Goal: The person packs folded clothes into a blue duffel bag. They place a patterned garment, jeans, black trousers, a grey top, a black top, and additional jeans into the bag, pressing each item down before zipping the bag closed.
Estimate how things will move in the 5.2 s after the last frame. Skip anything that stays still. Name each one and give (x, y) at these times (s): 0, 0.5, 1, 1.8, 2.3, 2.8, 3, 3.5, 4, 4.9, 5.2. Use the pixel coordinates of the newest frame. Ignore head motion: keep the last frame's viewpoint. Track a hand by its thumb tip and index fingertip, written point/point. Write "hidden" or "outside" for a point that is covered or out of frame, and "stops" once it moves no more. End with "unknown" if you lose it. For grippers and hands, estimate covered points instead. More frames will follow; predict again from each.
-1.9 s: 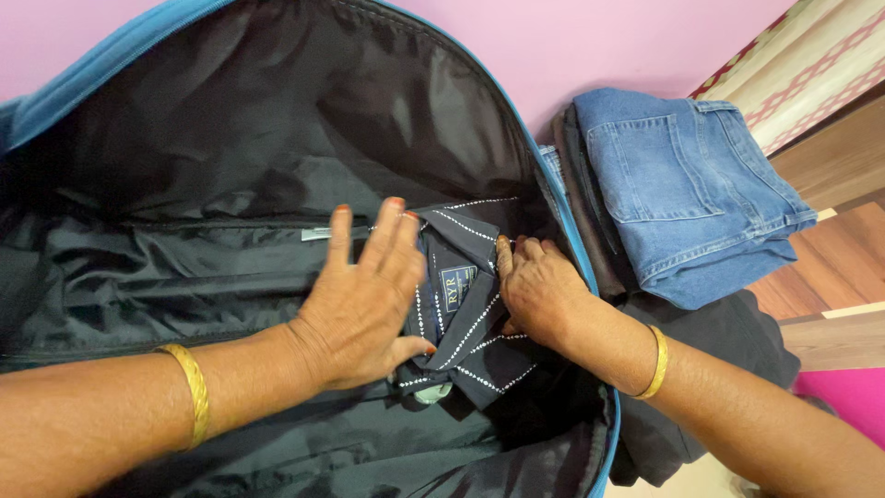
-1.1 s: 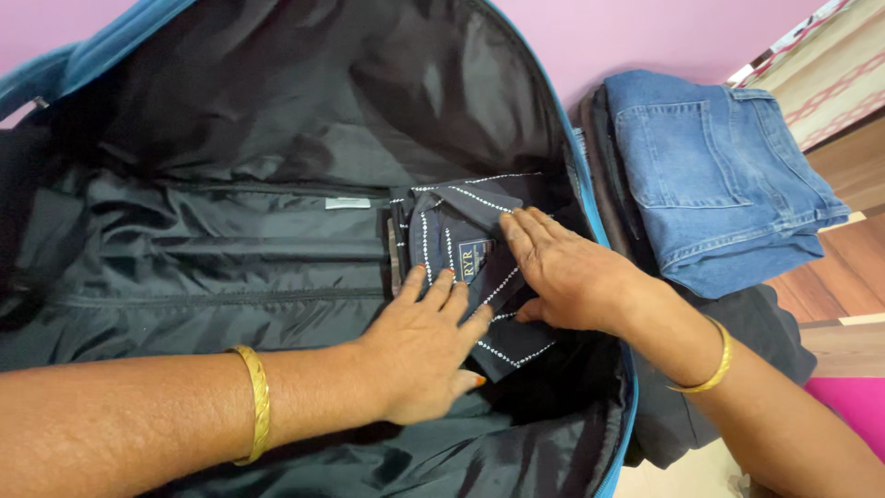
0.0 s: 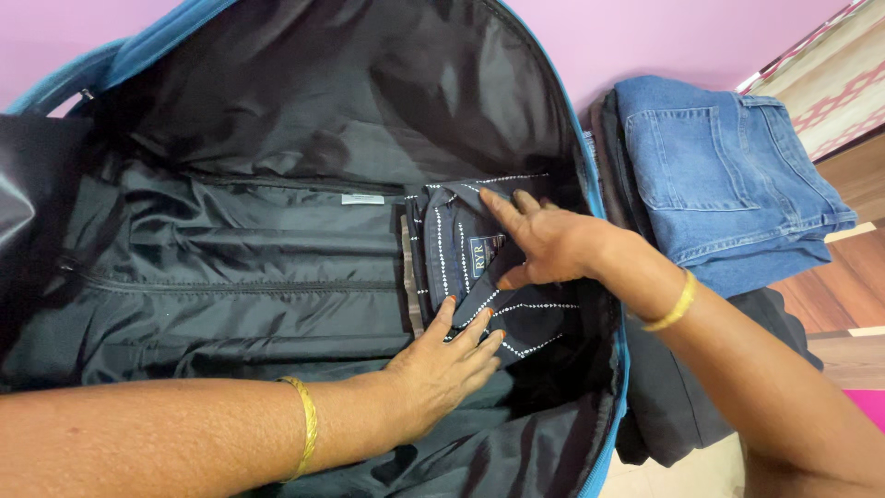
dark shirt with white dotted stripes: (487, 266) (492, 269) (494, 267) (541, 290) stops
folded blue jeans: (725, 180) (725, 180) (725, 180) (725, 180) (725, 180) (725, 180) (725, 180) (755, 170) (765, 173) (843, 171) (809, 184)
left hand: (448, 404)/(501, 359) (445, 409)/(477, 363) (457, 390)/(483, 348) (570, 302)/(552, 270) (778, 236)/(735, 214) (754, 156)/(723, 159) (739, 144)/(717, 150) (692, 150)/(667, 157) (744, 163)/(672, 120) (872, 88)/(787, 25) outside/(856, 112)
right hand: (512, 290)/(493, 190) (522, 290)/(494, 191) (539, 300)/(531, 212) (656, 287)/(659, 221) (861, 277)/(872, 225) outside outside outside outside/(879, 186) outside outside

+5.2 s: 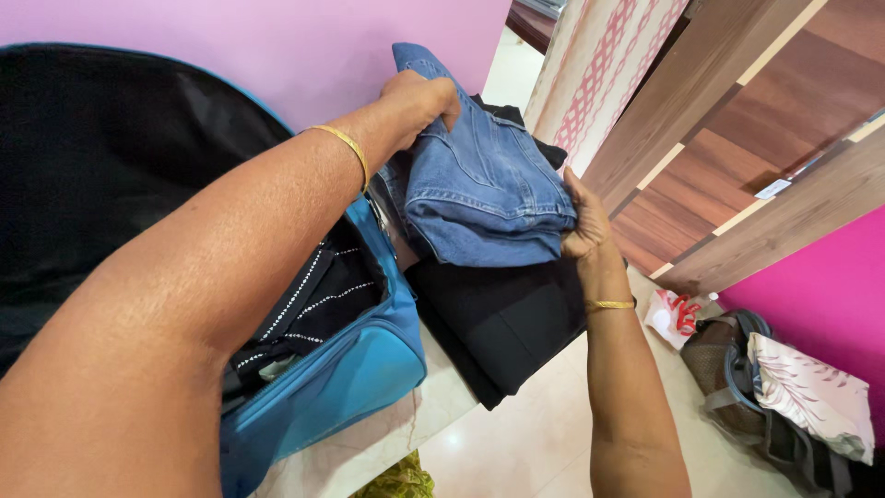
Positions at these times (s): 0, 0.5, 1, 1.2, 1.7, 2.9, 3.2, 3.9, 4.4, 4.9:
folded blue jeans: (484, 173) (463, 189) (459, 196) (446, 206) (328, 244) (113, 225) (79, 240) (56, 310) (37, 322) (33, 327)
left hand: (455, 112)/(445, 118) (425, 119)/(416, 121) (364, 81)/(373, 92) (306, 78)/(328, 95) (23, 133)/(104, 143) outside outside outside outside outside
right hand: (565, 172)/(538, 179) (543, 192)/(533, 191) (542, 178)/(529, 174) (536, 167)/(516, 169) (429, 161)/(408, 174) (181, 90)/(169, 111) (149, 105)/(135, 125) (126, 264)/(135, 266) (134, 307)/(145, 232) (224, 224)/(221, 203)

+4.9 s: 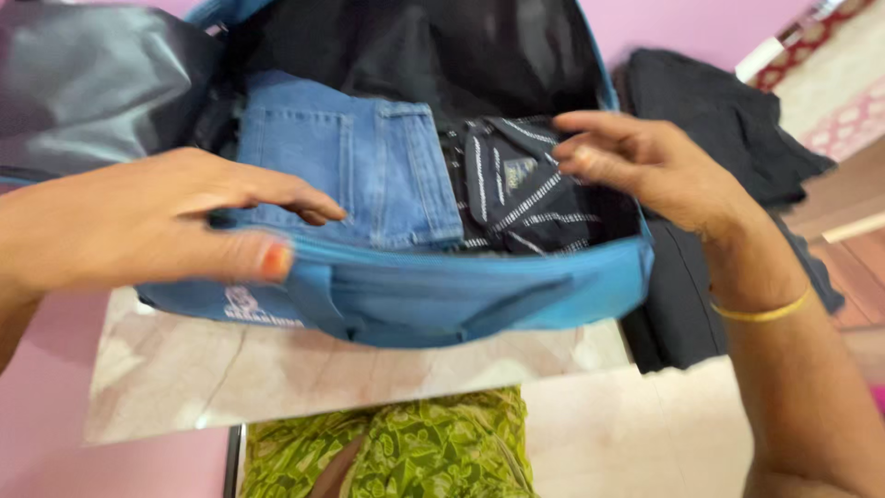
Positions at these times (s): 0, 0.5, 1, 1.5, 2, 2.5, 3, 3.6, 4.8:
folded blue jeans: (346, 166) (346, 166) (346, 166) (346, 166) (344, 191) (340, 192) (352, 192) (348, 210) (355, 217)
blue duffel bag: (394, 180) (389, 170) (375, 179) (398, 189) stops
left hand: (310, 279)/(333, 218) (300, 357)/(328, 309) (340, 368)/(325, 368) (379, 224)/(353, 282) (329, 310)/(307, 294) (287, 160)/(228, 148) (341, 246)/(321, 184) (384, 284)/(383, 282) (345, 276)/(356, 177)
right hand: (586, 161)/(567, 129) (590, 140)/(635, 100) (607, 108)/(593, 71) (469, 165)/(453, 100) (410, 262)/(347, 231) (364, 241)/(328, 212) (395, 250)/(384, 239) (335, 187)/(313, 145) (441, 282)/(382, 234)

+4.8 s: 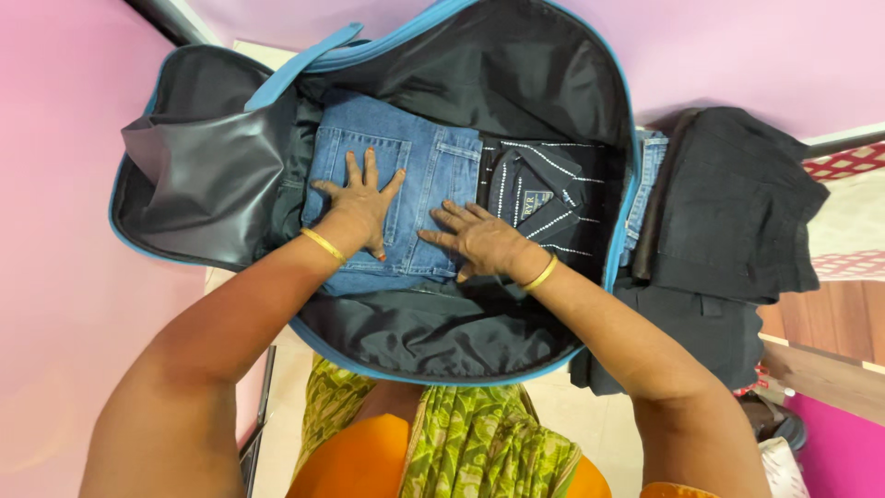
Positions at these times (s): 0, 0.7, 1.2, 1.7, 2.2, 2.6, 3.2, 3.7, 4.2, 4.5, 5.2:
folded blue jeans: (393, 196) (377, 187) stops
black trousers with elastic waistband: (736, 205) (736, 205) (736, 205) (736, 205) (736, 205) (750, 213) (752, 208) (720, 223) (695, 227) (700, 224) (729, 224)
left hand: (382, 262)/(401, 170) (481, 199)/(494, 173) (665, 247)/(671, 237) (671, 223)/(658, 216) (702, 241)/(661, 225) (720, 251)/(683, 221) (765, 238)/(748, 197) (754, 243)/(741, 199) (712, 243)/(721, 186) (732, 225)/(730, 185) (746, 234)/(754, 183)
right hand: (463, 280)/(419, 231) (581, 238)/(571, 207) (714, 277)/(701, 250) (765, 289)/(757, 269) (774, 293)/(765, 274) (775, 293)/(767, 273) (773, 314)/(765, 291) (746, 280)/(738, 260) (764, 274)/(751, 266) (761, 275)/(755, 268) (810, 293)/(812, 263)

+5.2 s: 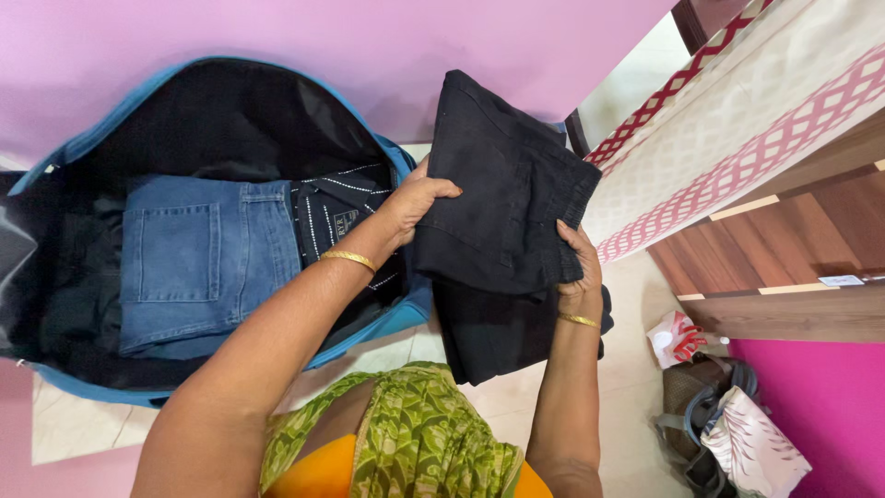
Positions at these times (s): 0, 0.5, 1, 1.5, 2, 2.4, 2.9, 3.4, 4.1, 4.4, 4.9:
black trousers with elastic waistband: (503, 194) (452, 190) (378, 187) (313, 188) (223, 219) (205, 239) (194, 250) (193, 254) (189, 246) (200, 243) (191, 268)
left hand: (455, 190)/(460, 151) (390, 196)/(396, 147) (302, 200)/(307, 148) (230, 209)/(234, 162) (145, 246)/(148, 196) (138, 261)/(125, 220) (111, 280)/(96, 244) (144, 290)/(99, 239) (179, 327)/(190, 231) (180, 324)/(188, 230) (242, 338)/(284, 299)
right hand: (560, 226)/(557, 202) (518, 220)/(517, 193) (448, 213)/(446, 188) (379, 201)/(375, 177) (279, 218)/(283, 178) (268, 242)/(268, 208) (256, 254)/(259, 222) (254, 251)/(279, 234) (223, 320)/(189, 255) (198, 239)/(198, 209) (206, 229)/(189, 195)

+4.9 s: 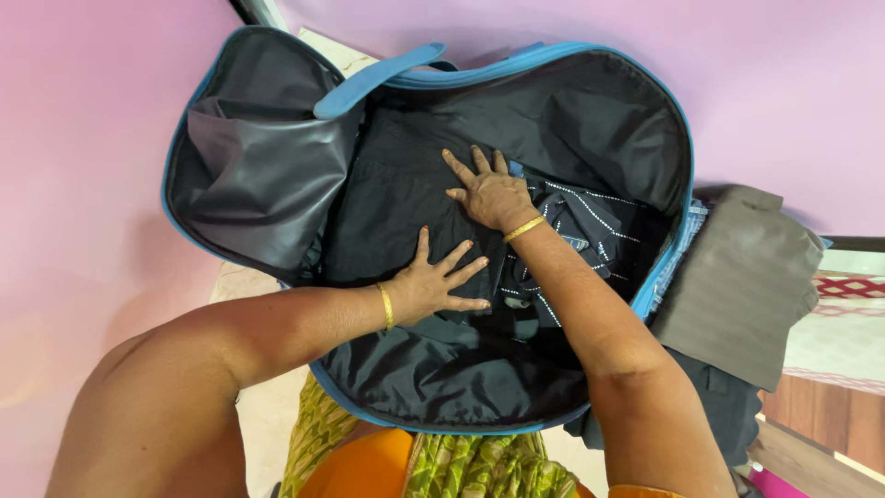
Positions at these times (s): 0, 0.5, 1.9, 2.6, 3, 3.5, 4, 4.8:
black trousers with elastic waistband: (412, 221) (417, 207) (419, 197) (417, 224) stops
left hand: (432, 316)/(492, 306) (416, 216)/(436, 193) (434, 308)/(491, 297) (434, 212)/(431, 172) (432, 204)/(426, 159) (425, 214)/(427, 166) (475, 258)/(470, 236) (717, 454)/(718, 414)
right hand: (448, 194)/(445, 150) (447, 237)/(452, 193) (490, 207)/(508, 186) (438, 246)/(450, 193) (432, 252)/(437, 203) (446, 273)/(444, 226) (512, 300)/(514, 261) (740, 453)/(743, 420)

